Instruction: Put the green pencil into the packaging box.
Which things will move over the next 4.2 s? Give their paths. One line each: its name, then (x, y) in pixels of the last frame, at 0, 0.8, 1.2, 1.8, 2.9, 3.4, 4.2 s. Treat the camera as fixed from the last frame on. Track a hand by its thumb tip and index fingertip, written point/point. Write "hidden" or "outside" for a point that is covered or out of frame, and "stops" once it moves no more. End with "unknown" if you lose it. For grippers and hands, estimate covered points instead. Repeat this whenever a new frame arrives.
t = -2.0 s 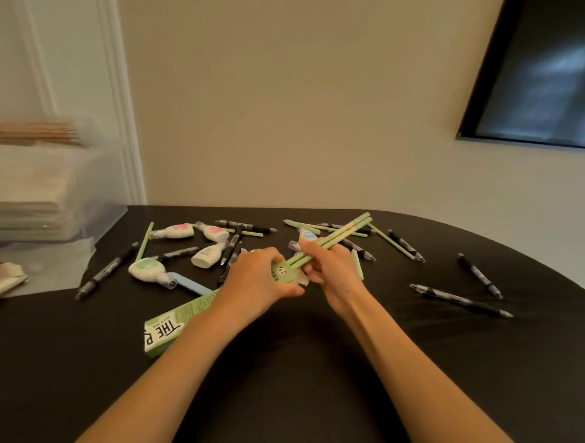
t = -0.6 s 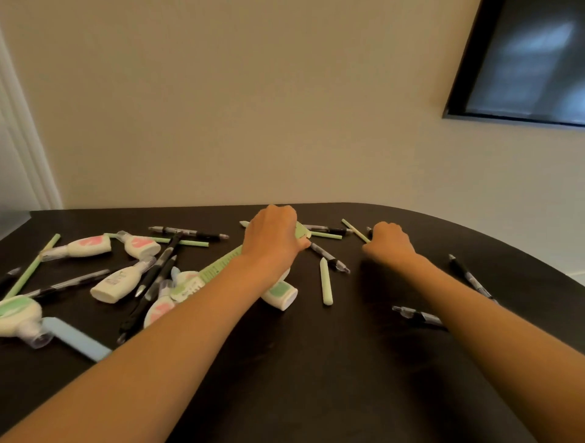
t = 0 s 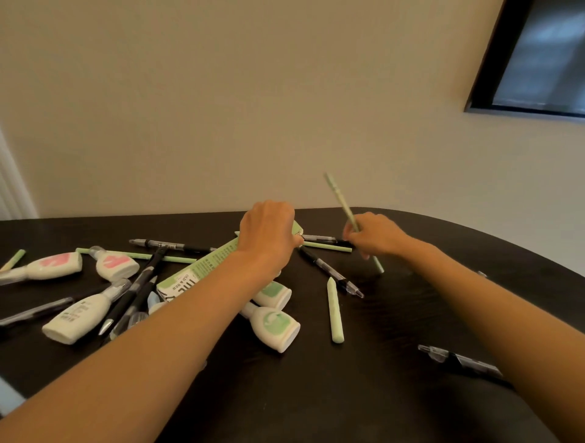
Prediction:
green cardboard pencil box: (224, 258) (178, 309) (52, 422) outside outside outside outside
green pencil: (354, 222) (330, 238) (261, 318) (210, 341) (174, 355) hidden hidden
green pencil: (315, 245) (336, 230) (287, 289) (264, 298) (219, 318) hidden hidden
green pencil: (139, 256) (139, 256) (139, 256) (139, 256) (139, 256) (139, 256) (153, 259)
left hand: (303, 229)/(284, 220) (288, 266)/(259, 257) (234, 362)/(211, 285) (215, 412)/(175, 341) (203, 382)/(143, 338) (163, 362)/(118, 306) (16, 262)/outside
right hand: (352, 233)/(348, 238) (315, 230)/(317, 243) (266, 273)/(259, 283) (211, 306)/(200, 316) (239, 284)/(246, 270) (164, 309)/(132, 339) (172, 262)/(182, 263)

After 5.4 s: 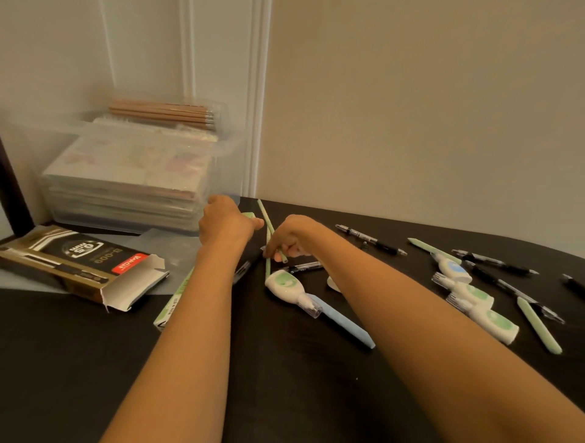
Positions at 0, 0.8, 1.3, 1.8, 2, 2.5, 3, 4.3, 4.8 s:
green cardboard pencil box: (190, 279) (217, 272) (306, 319) (325, 334) (339, 332) (340, 340) (317, 349) (551, 331) (538, 325)
green pencil: (272, 230) (351, 226) (466, 285) (504, 292) (517, 294) (512, 287) (450, 281) hidden hidden
green pencil: (269, 256) (363, 218) (487, 290) (530, 300) (543, 301) (533, 293) (482, 295) hidden hidden
left hand: (262, 219)/(222, 208) (314, 238)/(278, 211) (421, 335)/(406, 291) (439, 344)/(435, 284) (443, 337)/(439, 276) (458, 353)/(447, 283) (447, 334)/(413, 269) (581, 245)/(561, 203) (576, 247)/(571, 227)
right hand: (265, 252)/(271, 254) (346, 227)/(346, 229) (433, 282)/(437, 281) (456, 283)/(476, 286) (461, 285)/(489, 291) (444, 279)/(463, 293) (530, 257)/(499, 251) (534, 268)/(483, 276) (575, 235)/(518, 241)

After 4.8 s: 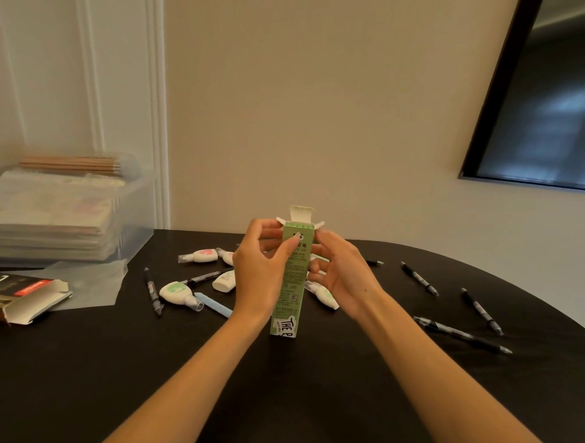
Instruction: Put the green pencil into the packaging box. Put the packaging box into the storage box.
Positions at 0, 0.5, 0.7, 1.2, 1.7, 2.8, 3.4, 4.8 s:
green cardboard pencil box: (292, 279) (292, 279) (293, 278) (296, 278) (297, 278) (307, 279) (291, 266) (89, 199)
left hand: (300, 233)/(288, 222) (298, 231)/(295, 221) (300, 230)/(296, 221) (305, 229)/(298, 220) (309, 231)/(292, 210) (317, 285)/(309, 267) (278, 273)/(270, 253) (83, 199)/(90, 192)
right hand: (311, 227)/(290, 235) (309, 224)/(299, 219) (307, 218)/(299, 217) (309, 212)/(301, 216) (309, 216)/(303, 218) (325, 229)/(317, 228) (331, 244)/(325, 244) (109, 180)/(115, 183)

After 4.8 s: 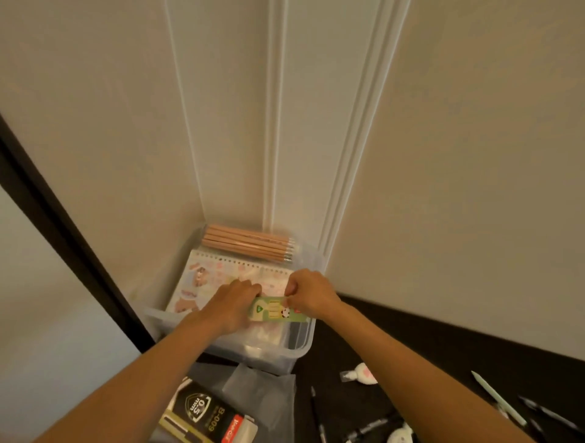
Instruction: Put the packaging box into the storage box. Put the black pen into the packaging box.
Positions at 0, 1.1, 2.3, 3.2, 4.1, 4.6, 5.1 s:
green cardboard pencil box: (263, 309) (238, 320) stops
black and gold pen box: (203, 416) (203, 416) (223, 436) outside outside outside outside
left hand: (259, 316)/(263, 297) (339, 320)/(342, 302) outside/(277, 416) outside outside outside outside
right hand: (284, 297)/(287, 293) (368, 347)/(360, 321) outside outside outside outside outside

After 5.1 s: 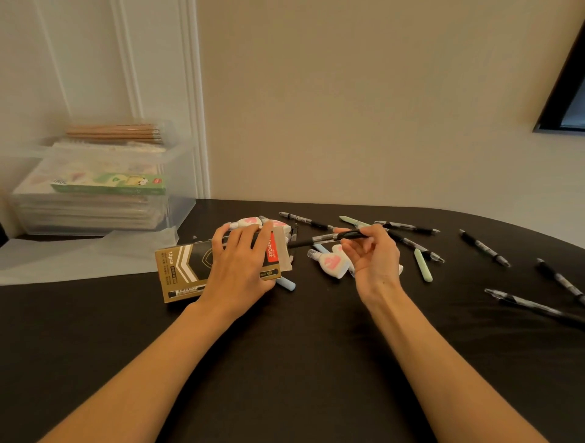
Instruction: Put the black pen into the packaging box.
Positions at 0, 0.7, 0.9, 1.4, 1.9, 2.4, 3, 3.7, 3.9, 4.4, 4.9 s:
black and gold pen box: (219, 266) (225, 266) (225, 267) (222, 272) (226, 274) (224, 273) (230, 265) (221, 246) (222, 247) (231, 263) (238, 280)
black pen: (329, 237) (316, 245) (302, 251) hidden hidden hidden hidden hidden hidden hidden hidden
black pen: (293, 235) (293, 235) (293, 235) (293, 235) (293, 235) (293, 235) (292, 240) (290, 246) (293, 252) (317, 296) (338, 247)
left hand: (268, 289)/(263, 229) (276, 285)/(271, 228) (278, 286)/(271, 229) (286, 288)/(281, 225) (290, 290)/(289, 226) (292, 288)/(287, 223) (296, 274)/(288, 211) (279, 234)/(252, 195) (280, 237)/(253, 197) (293, 254)/(274, 205) (302, 279)/(290, 220)
right hand: (357, 229)/(359, 228) (314, 238)/(323, 239) (302, 244)/(310, 231) (276, 282)/(262, 280) (281, 283)/(278, 277) (277, 280)/(269, 275) (297, 255)/(284, 249) (289, 244)/(298, 246) (291, 253)/(298, 255) (316, 292)/(327, 301) (336, 238)/(334, 243)

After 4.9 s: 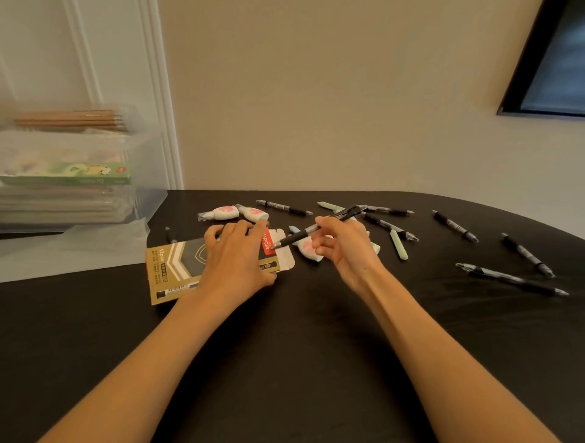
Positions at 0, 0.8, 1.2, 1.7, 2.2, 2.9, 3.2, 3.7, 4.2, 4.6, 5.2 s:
black and gold pen box: (212, 265) (214, 263) (221, 265) (228, 268) (212, 265) (104, 262) (109, 264) (147, 266) (182, 264) (195, 263) (195, 258)
black pen: (315, 228) (285, 243) hidden hidden hidden hidden hidden hidden hidden hidden hidden
black pen: (171, 236) (171, 236) (171, 236) (171, 236) (171, 236) (175, 256) (193, 261) (273, 223) (270, 222) (260, 244) hidden
left hand: (281, 263)/(265, 204) (286, 258)/(266, 199) (294, 269)/(279, 207) (304, 272)/(287, 209) (288, 264)/(267, 204) (176, 228)/(131, 196) (186, 230)/(138, 194) (227, 246)/(195, 192) (255, 268)/(235, 206) (273, 284)/(256, 217) (268, 268)/(249, 205)
right hand: (313, 220)/(311, 225) (304, 234)/(298, 227) (284, 259)/(274, 250) (284, 263)/(270, 262) (277, 256)/(263, 251) (175, 256)/(193, 254) (192, 263)/(213, 256) (310, 217)/(310, 216) (312, 216)/(308, 209) (262, 244)/(258, 235) (270, 240)/(257, 233)

